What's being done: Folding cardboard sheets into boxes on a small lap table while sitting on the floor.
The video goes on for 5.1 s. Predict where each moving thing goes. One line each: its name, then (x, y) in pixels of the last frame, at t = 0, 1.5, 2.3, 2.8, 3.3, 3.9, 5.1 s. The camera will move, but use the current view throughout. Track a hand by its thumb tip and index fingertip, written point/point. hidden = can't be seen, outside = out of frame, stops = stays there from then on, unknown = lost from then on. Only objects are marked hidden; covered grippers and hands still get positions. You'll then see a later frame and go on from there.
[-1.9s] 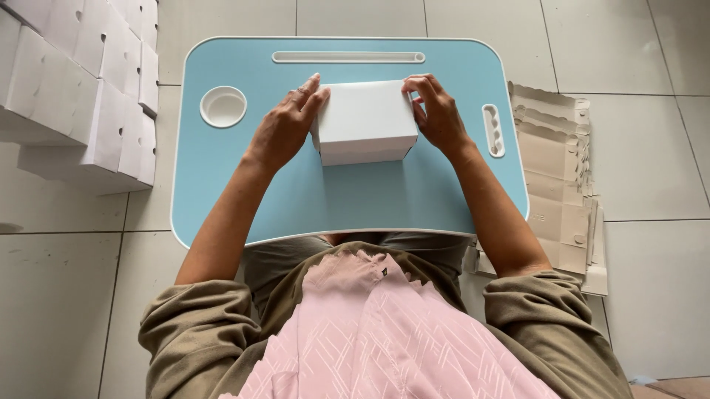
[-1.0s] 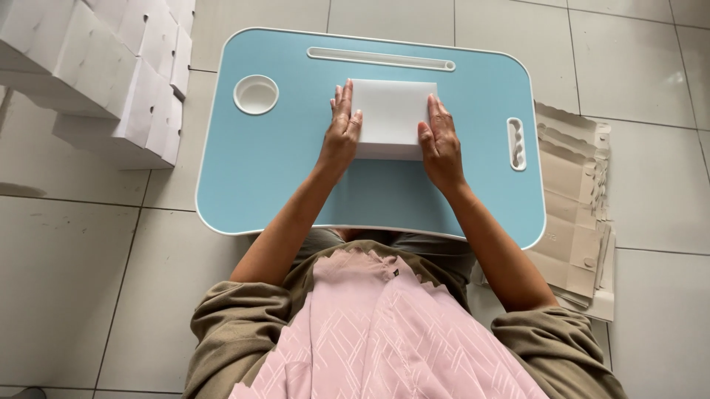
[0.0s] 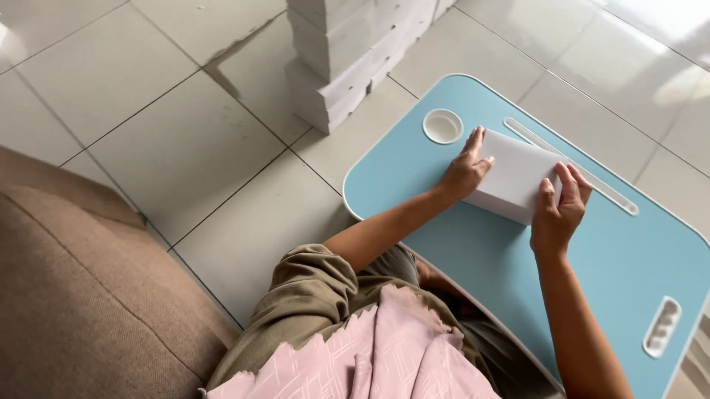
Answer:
white folded cardboard box: (515, 175) (396, 134) hidden hidden hidden hidden hidden
flat brown and white cardboard box blank: (637, 397) (637, 397) (637, 397) (637, 397) (637, 397) (637, 397) (610, 368)
left hand: (492, 159)/(482, 126) (368, 147)/(343, 118) unknown
right hand: (545, 180)/(558, 162) (439, 159)/(432, 146) (422, 187)/(412, 174) (423, 185)/(413, 172) (497, 190)/(497, 173) (640, 374)/(656, 377) (590, 386)/(587, 383)

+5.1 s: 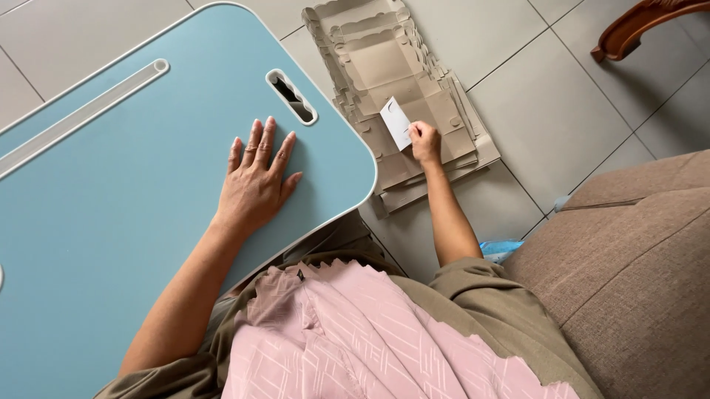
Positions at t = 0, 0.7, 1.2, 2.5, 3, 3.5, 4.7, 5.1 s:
flat brown and white cardboard box blank: (397, 102) (418, 85) (229, 171) (122, 221) (137, 197) (135, 194) (157, 237) (133, 216)
left hand: (300, 175)/(293, 135) (294, 171)/(285, 131) (157, 178)/(136, 143) (169, 299)/(158, 276) (216, 265)/(203, 243) (239, 296)/(180, 259) (170, 333)/(165, 318) (53, 262)/(44, 244)
right hand: (408, 128)/(406, 128) (439, 58)/(440, 71) (173, 245)/(178, 227) (265, 219)/(243, 211) (252, 188)/(237, 180) (255, 263)/(233, 216) (295, 233)/(282, 227) (224, 123)/(210, 104)

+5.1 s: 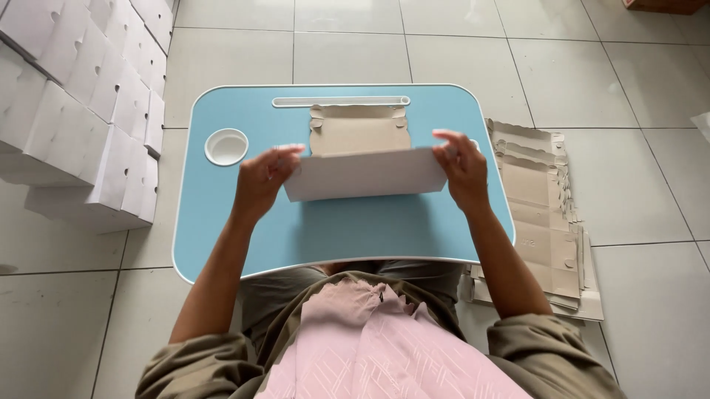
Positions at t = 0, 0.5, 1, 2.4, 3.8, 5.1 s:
left hand: (297, 164)/(302, 152) (304, 146)/(303, 126) (310, 155)/(315, 138) (382, 173)/(376, 145) (347, 144)/(336, 118) (315, 225)/(306, 202)
right hand: (437, 149)/(435, 136) (416, 125)/(422, 114) (404, 139)/(405, 130) (363, 115)/(371, 116) (355, 121)/(353, 109) (399, 215)/(395, 199)

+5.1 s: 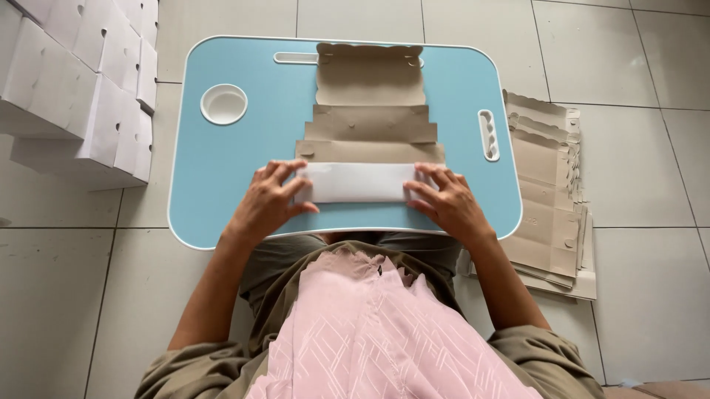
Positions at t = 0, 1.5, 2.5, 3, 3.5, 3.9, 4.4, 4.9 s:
flat brown and white cardboard box blank: (369, 135) (367, 142) (366, 132) (359, 140) (350, 150) (232, 160) (186, 173) (322, 123)
flat brown and white cardboard box blank: hidden hidden (296, 121) (296, 121) (296, 121) (336, 155) (420, 136) (547, 185)
left hand: (319, 207)/(311, 182) (331, 226)/(326, 207) (332, 227)/(328, 215) (311, 164)/(260, 123) (247, 144)/(239, 148) (210, 133)/(203, 120) (224, 119)/(232, 118) (270, 95)/(264, 92)
right hand: (409, 201)/(405, 183) (400, 73)/(394, 51) (396, 15)/(397, 7) unknown

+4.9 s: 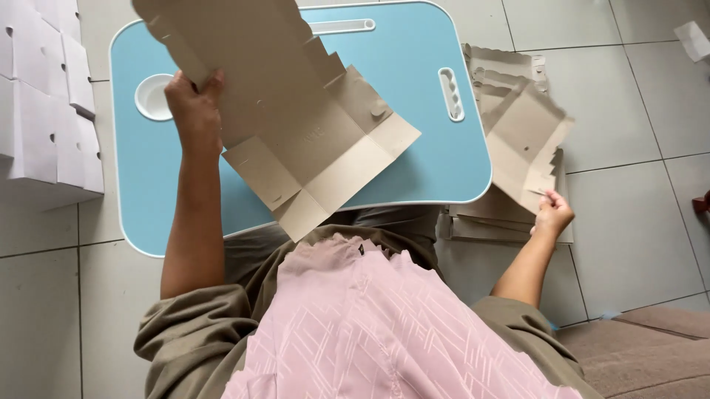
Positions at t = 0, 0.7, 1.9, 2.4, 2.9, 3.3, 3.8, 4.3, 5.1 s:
flat brown and white cardboard box blank: (283, 100) (320, 100) (334, 122) (336, 121) (337, 120) (337, 117) (336, 116) (334, 140) (339, 111)
flat brown and white cardboard box blank: (524, 144) (528, 159) stops
left hand: (221, 74)/(214, 71) (324, 214)/(321, 161) (314, 203)/(327, 182) (343, 217)/(339, 186) (351, 225)/(341, 184) (340, 226)/(329, 182) (315, 223)/(307, 181) (289, 222)/(292, 205) (288, 125)/(282, 79)
right hand: (546, 200)/(548, 188) (425, 181)/(430, 146) (395, 172)/(397, 150) (350, 224)/(356, 182) (337, 240)/(340, 187) (338, 237)/(331, 195) (377, 217)/(371, 187) (415, 205)/(410, 196) (397, 87)/(399, 80)

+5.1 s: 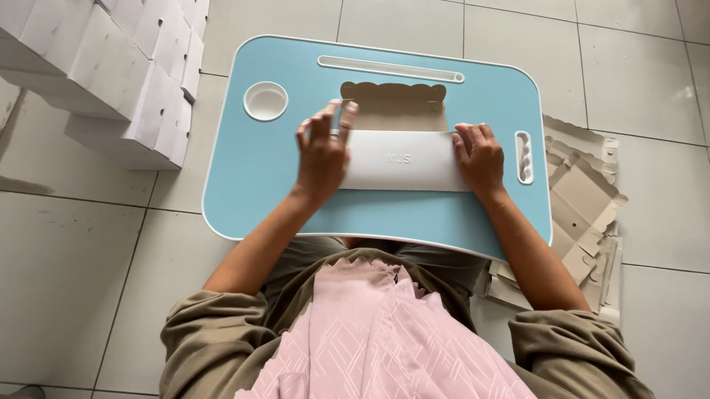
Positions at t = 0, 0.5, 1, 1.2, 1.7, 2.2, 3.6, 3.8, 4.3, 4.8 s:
left hand: (347, 148)/(356, 107) (412, 173)/(420, 147) (396, 158)/(399, 136) (388, 145)/(389, 122) (392, 134)/(385, 106) (392, 133)/(385, 102) (393, 126)/(378, 93) (396, 125)/(378, 93) (396, 125)/(378, 92) (393, 136)/(387, 106)
right hand: (454, 133)/(457, 127) (418, 112)/(421, 87) (401, 104)/(413, 110) (401, 108)/(412, 115) (400, 110)/(398, 107) (390, 117)/(389, 99) (401, 122)/(417, 98) (403, 121)/(416, 98) (422, 123)/(430, 98) (397, 132)/(400, 106)

